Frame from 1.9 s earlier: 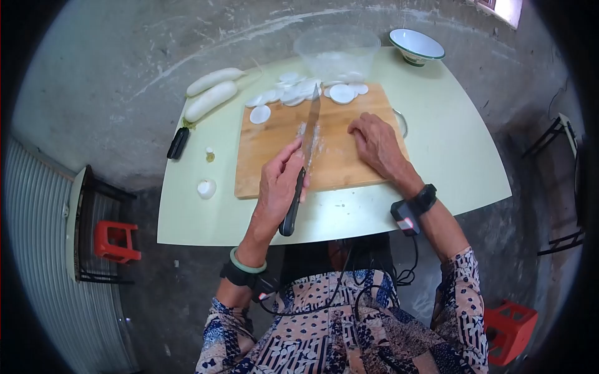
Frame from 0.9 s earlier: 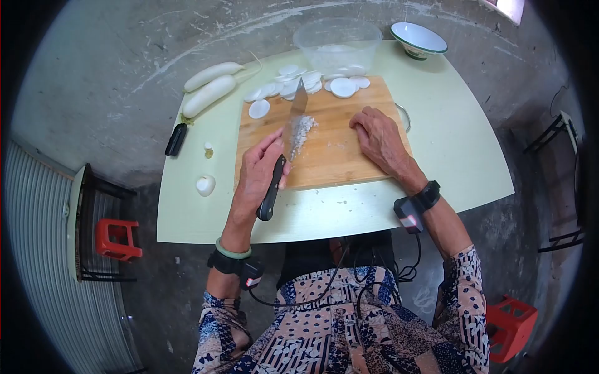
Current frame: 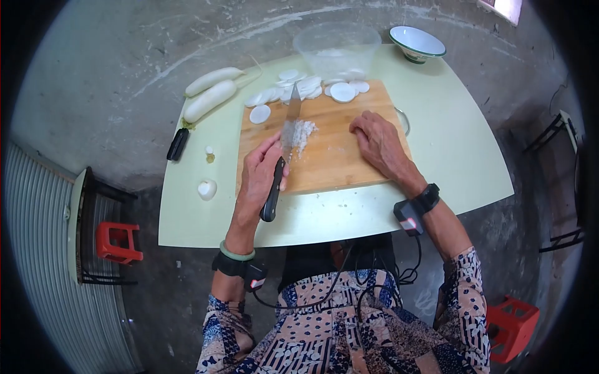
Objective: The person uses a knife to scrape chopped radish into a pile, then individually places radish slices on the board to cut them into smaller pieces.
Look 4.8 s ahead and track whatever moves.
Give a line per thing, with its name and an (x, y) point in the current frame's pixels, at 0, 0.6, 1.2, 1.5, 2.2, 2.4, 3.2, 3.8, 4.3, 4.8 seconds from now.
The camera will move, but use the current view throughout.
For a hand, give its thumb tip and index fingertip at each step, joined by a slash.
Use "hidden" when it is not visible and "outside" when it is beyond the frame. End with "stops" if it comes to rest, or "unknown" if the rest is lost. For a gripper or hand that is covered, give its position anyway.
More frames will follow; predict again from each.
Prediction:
cleaver with black handle: (286, 144) (295, 142) (304, 143) (306, 145) (325, 154) (327, 154) (291, 148) (297, 149) (299, 144) (288, 147)
left hand: (278, 143)/(284, 134) (287, 142)/(292, 132) (298, 143)/(300, 132) (298, 145)/(303, 135) (315, 155)/(320, 145) (320, 155)/(324, 145) (283, 147)/(286, 137) (289, 149)/(292, 139) (291, 145)/(295, 135) (278, 144)/(281, 136)

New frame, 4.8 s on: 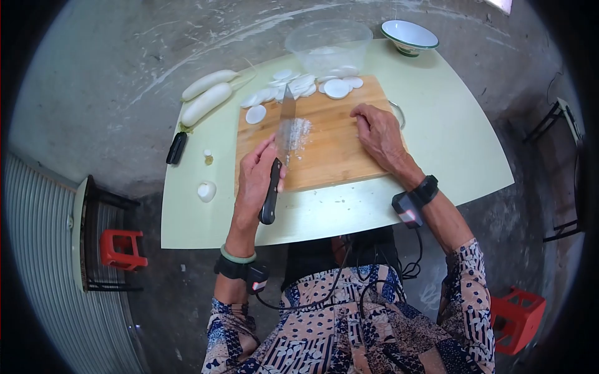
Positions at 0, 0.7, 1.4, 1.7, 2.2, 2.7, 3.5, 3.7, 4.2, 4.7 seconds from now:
cleaver with black handle: (283, 145) (287, 140) (298, 145) (298, 145) (276, 145) (301, 146) (304, 142) stops
pile of finely chopped white bits: (299, 134) (299, 134) (299, 134) (299, 134) (299, 134) (314, 130) stops
left hand: (272, 143)/(275, 134) (279, 140)/(282, 132) (290, 143)/(293, 134) (292, 145)/(293, 135) (268, 144)/(271, 136) (293, 144)/(297, 135) (296, 142)/(301, 133) stops

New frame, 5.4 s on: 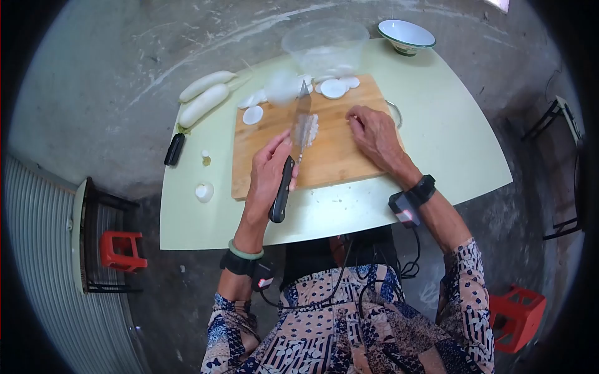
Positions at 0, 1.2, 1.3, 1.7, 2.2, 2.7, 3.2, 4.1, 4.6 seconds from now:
cleaver with black handle: (297, 142) (295, 143) (292, 142) (287, 141) (288, 145) (282, 150) (282, 150) (289, 149) (285, 154)
pile of finely chopped white bits: (310, 130) (310, 130) (310, 130) (310, 130) (310, 130) (310, 130) (310, 130) (302, 139) (301, 135)
left hand: (288, 140)/(291, 133) (285, 140)/(290, 133) (282, 139)/(288, 132) (279, 141)/(284, 132) (279, 145)/(284, 136) (272, 147)/(278, 140) (273, 149)/(278, 141) (279, 148)/(285, 138) (278, 149)/(284, 141)
right hand: (354, 120)/(352, 119) (352, 119)/(353, 120) (352, 119)/(353, 120) (352, 120)/(353, 120) (353, 120)/(353, 120) (352, 120)/(352, 120) (352, 120)/(352, 120) (345, 130)/(348, 128) (345, 128)/(350, 130)

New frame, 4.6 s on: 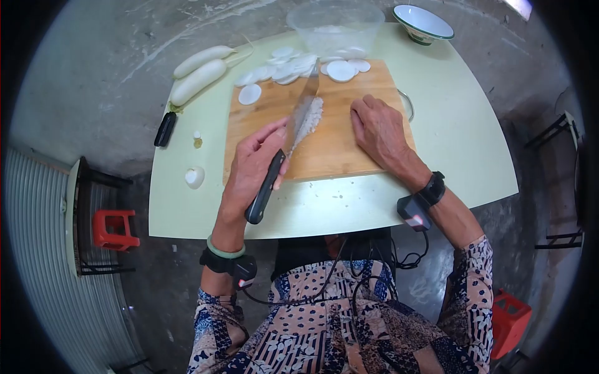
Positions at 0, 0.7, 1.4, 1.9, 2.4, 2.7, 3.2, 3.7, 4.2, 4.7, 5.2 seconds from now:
cleaver with black handle: (290, 136) (298, 131) (300, 133) (282, 140) (283, 142) (288, 134) (296, 132) (304, 128) (305, 135) (290, 138) (286, 138)
left hand: (283, 130)/(289, 122) (288, 126)/(295, 116) (290, 129)/(297, 120) (273, 135)/(280, 126) (271, 140)/(279, 131) (281, 132)/(288, 125) (288, 129)/(295, 121) (296, 121)/(304, 115) (298, 130)/(304, 122) (283, 138)/(289, 128) (276, 136)/(280, 127)

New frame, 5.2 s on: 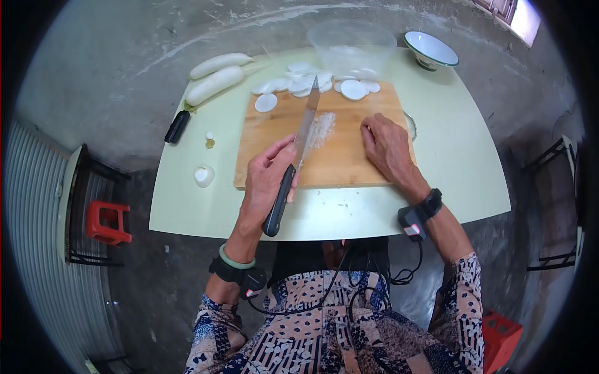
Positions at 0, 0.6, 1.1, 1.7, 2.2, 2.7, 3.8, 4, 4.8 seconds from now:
cleaver with black handle: (299, 148) (313, 144) (310, 148) (295, 153) (297, 149) (308, 142) (318, 145) (318, 145) (335, 144)
left hand: (291, 144)/(295, 137) (306, 141)/(310, 134) (304, 146)/(308, 137) (288, 154)/(293, 147) (287, 147)/(293, 140) (299, 139)/(302, 133) (312, 141)/(317, 136) (313, 143)/(318, 138) (331, 160)/(332, 138)
right hand: (365, 127)/(368, 129) (365, 128)/(368, 129) (364, 128)/(367, 129) (365, 128)/(367, 129) (365, 128)/(368, 129) (365, 128)/(368, 130) (365, 128)/(368, 129) (365, 128)/(368, 129) (351, 147)/(349, 157)

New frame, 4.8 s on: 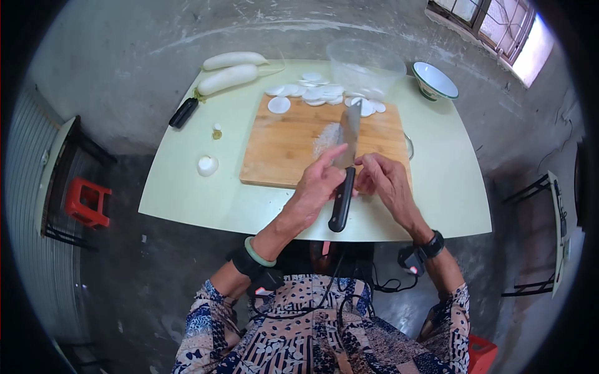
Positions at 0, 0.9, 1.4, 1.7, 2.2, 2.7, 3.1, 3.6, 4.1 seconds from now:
cleaver with black handle: (348, 154) (367, 151) (375, 157) (388, 164) (364, 122) (348, 76) (374, 124) (395, 165) (343, 178)
left hand: (344, 169)/(344, 149) (350, 182)/(357, 155) (348, 150)/(351, 129) (325, 116)/(321, 99) (282, 79)/(340, 90) (303, 96)/(336, 112) (328, 147)/(336, 131) (304, 142)/(314, 129) (251, 112)/(256, 100)
right hand: (364, 159)/(358, 169) (374, 179)/(368, 167) (391, 191)/(382, 176) (405, 203)/(394, 186) (387, 163)/(375, 150) (362, 108)/(358, 97) (398, 159)/(397, 142) (415, 198)/(413, 178) (374, 208)/(367, 193)

